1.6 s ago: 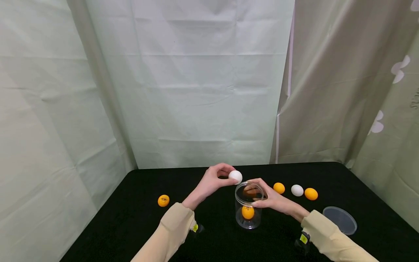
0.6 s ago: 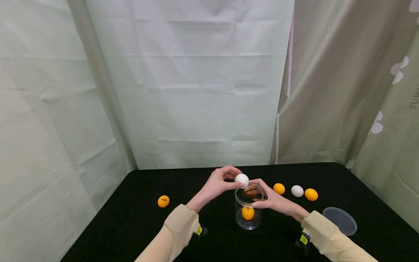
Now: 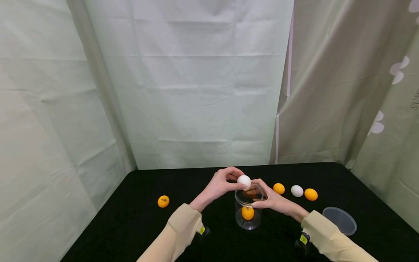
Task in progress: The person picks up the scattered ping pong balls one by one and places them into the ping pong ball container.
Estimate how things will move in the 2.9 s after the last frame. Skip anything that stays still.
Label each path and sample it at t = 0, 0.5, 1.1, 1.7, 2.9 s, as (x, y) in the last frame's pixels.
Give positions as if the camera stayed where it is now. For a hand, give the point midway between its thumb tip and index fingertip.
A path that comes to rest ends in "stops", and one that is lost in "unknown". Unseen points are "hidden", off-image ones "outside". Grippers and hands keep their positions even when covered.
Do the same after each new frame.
white ping pong ball: (244, 182) (246, 184) (247, 186) (254, 215) (254, 215)
left hand: (237, 181) (239, 183) (241, 184) (240, 184) (222, 179)

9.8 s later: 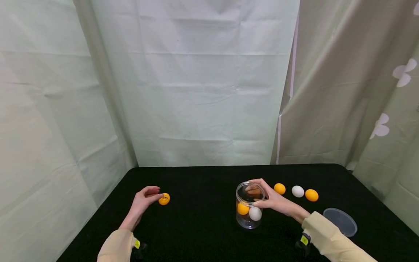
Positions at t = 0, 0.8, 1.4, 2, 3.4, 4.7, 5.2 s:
orange ping pong ball: (164, 199) (164, 199) (164, 199) (165, 198) (167, 195) (172, 190) (174, 189)
left hand: (152, 191) (154, 192) (156, 194) (155, 196) (158, 194) (162, 188) (165, 186)

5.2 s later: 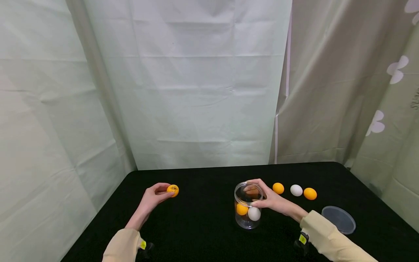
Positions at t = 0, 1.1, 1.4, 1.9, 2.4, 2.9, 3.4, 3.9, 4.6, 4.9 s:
orange ping pong ball: (173, 191) (175, 189) (177, 188) (179, 186) (181, 185) (184, 183) (186, 181) (190, 180) (198, 179) (201, 179)
left hand: (164, 188) (167, 187) (168, 186) (170, 185) (173, 183) (176, 181) (178, 180) (182, 178) (189, 177) (193, 177)

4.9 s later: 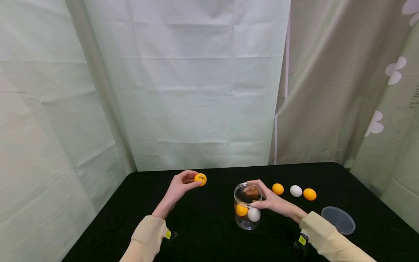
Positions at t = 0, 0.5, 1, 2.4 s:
orange ping pong ball: (200, 180) (207, 180) (214, 178) (234, 179)
left hand: (192, 178) (198, 178) (206, 177) (227, 177)

